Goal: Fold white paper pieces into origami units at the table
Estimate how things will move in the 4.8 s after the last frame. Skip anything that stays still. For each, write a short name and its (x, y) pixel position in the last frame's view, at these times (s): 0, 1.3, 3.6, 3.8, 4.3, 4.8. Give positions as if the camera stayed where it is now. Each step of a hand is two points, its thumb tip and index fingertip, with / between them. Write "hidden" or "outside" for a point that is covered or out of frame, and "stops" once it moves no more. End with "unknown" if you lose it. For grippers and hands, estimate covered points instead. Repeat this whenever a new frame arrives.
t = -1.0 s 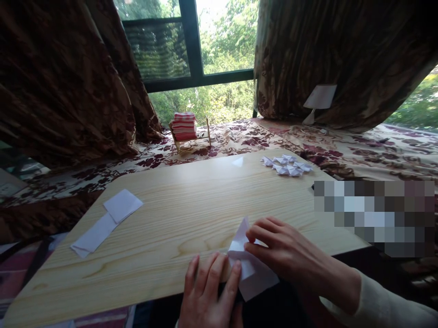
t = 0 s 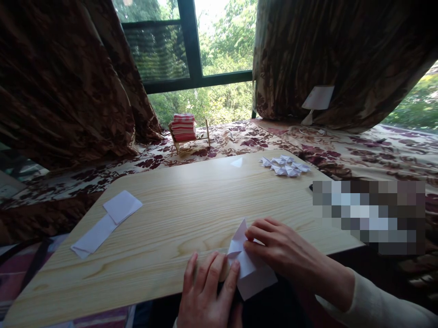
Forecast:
white origami paper: (249, 262) (243, 256) (248, 237) (251, 248) (249, 257) (255, 252)
left hand: (238, 292)/(239, 262) (239, 283)/(237, 252) (229, 247)/(234, 236) (230, 249)/(237, 239) (232, 246)/(237, 242) (243, 268)/(250, 253)
right hand: (249, 255)/(250, 255) (248, 251)/(233, 235) (267, 208)/(256, 197) (248, 217)/(246, 214) (260, 238)/(246, 234) (252, 240)/(254, 243)

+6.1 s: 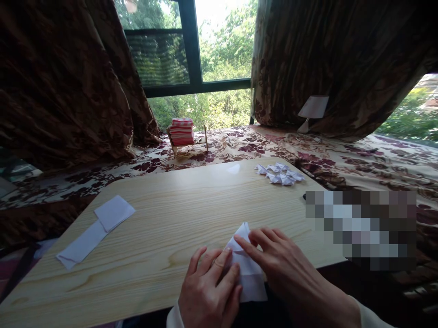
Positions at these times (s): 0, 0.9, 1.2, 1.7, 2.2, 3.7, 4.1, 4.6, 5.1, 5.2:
white origami paper: (247, 266) (246, 265) (237, 264) (232, 246) (222, 259) (217, 264) (216, 268) (219, 262) stops
left hand: (236, 282)/(242, 265) (236, 286)/(243, 269) (225, 254)/(231, 243) (222, 227)/(225, 241) (214, 229)/(213, 246) (214, 239)/(218, 234) (211, 238)/(212, 232) (210, 245)/(209, 240) (211, 247)/(209, 244) (209, 247)/(211, 248)
right hand: (250, 254)/(236, 243) (248, 225)/(240, 217) (244, 238)/(244, 232) (223, 221)/(227, 225) (223, 234)/(215, 238) (220, 246)/(213, 236) (220, 234)/(222, 243) stops

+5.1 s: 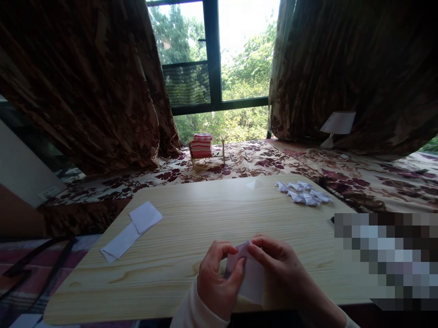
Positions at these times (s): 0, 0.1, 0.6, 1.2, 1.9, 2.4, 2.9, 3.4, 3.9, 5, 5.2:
white origami paper: (249, 275) (249, 275) (249, 278) (251, 281) (250, 282) (248, 279) (248, 276) (245, 270) (255, 250) (250, 296) (248, 285)
left hand: (237, 259)/(236, 256) (236, 258)/(238, 259) (233, 261)/(236, 264) (235, 262)/(238, 264) (239, 259)/(247, 263) (242, 251)/(244, 257) (237, 245)/(237, 254) (239, 241)/(239, 248) (234, 256)/(236, 270) (234, 314)/(240, 296) (233, 324)/(241, 302)
right hand: (247, 247)/(245, 256) (247, 247)/(244, 257) (247, 252)/(244, 257) (249, 248)/(248, 257) (246, 248)/(247, 260) (244, 252)/(250, 271) (249, 251)/(259, 273) (249, 244)/(247, 251) (256, 225)/(255, 238) (274, 320)/(260, 312) (281, 305)/(264, 298)

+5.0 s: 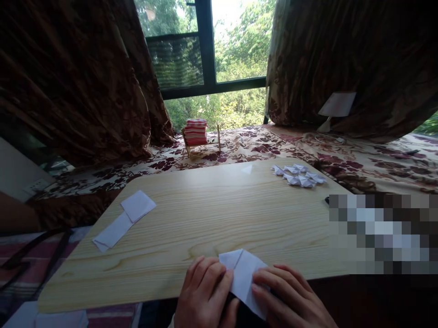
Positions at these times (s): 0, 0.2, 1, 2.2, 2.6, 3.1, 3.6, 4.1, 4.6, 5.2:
white origami paper: (244, 276) (243, 266) (240, 266) (237, 277) (237, 277) (236, 279) (237, 278) (240, 276) (244, 271) (238, 274)
left hand: (229, 294)/(234, 277) (228, 302)/(236, 281) (229, 301)/(244, 288) (226, 296)/(238, 278) (226, 295)/(238, 278) (224, 297)/(236, 278) (224, 293)/(239, 277) (228, 294)/(239, 267) (223, 291)/(240, 271) (221, 291)/(236, 272)
right hand: (268, 297)/(254, 291) (275, 282)/(258, 277) (244, 250)/(245, 257) (242, 273)/(238, 279) (242, 278)/(239, 281) (241, 281)/(240, 285) (254, 288)/(240, 283) (248, 276)/(233, 260) (276, 265)/(256, 251) (251, 276)/(243, 279)

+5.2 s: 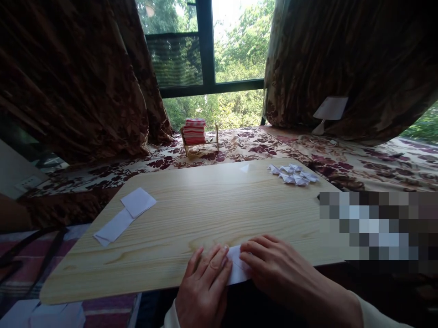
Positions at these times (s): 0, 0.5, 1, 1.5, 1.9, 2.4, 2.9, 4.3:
white origami paper: (237, 264) (236, 264) (236, 264) (237, 264) (239, 261) (242, 263) (241, 266) (230, 245)
left hand: (221, 280)/(235, 262) (219, 281)/(234, 265) (219, 280)/(235, 266) (220, 281)/(235, 265) (224, 280)/(238, 259) (224, 280)/(239, 259) (218, 287)/(236, 267) (230, 230)/(234, 245)
right hand: (249, 266)/(241, 269) (243, 266)/(246, 271) (242, 268)/(251, 272) (244, 274)/(247, 274) (253, 266)/(239, 268) (260, 253)/(249, 248) (249, 255)/(246, 245) (238, 243)/(228, 242)

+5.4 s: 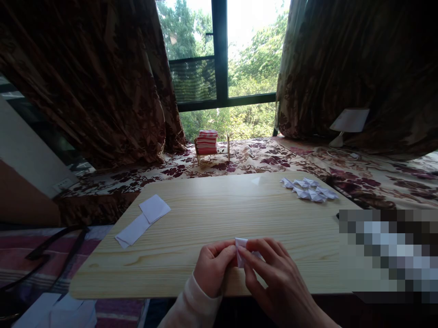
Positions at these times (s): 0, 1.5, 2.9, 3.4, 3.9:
white origami paper: (242, 252) (256, 262) (260, 270) (255, 262) (252, 268)
left hand: (240, 247)/(248, 242) (242, 260)/(247, 267) (249, 259)/(255, 274) (249, 250)/(247, 259) (243, 238)/(243, 259)
right hand: (249, 263)/(233, 250) (257, 245)/(256, 253) (254, 247)/(256, 264) (256, 249)/(257, 264) (258, 253)/(263, 273)

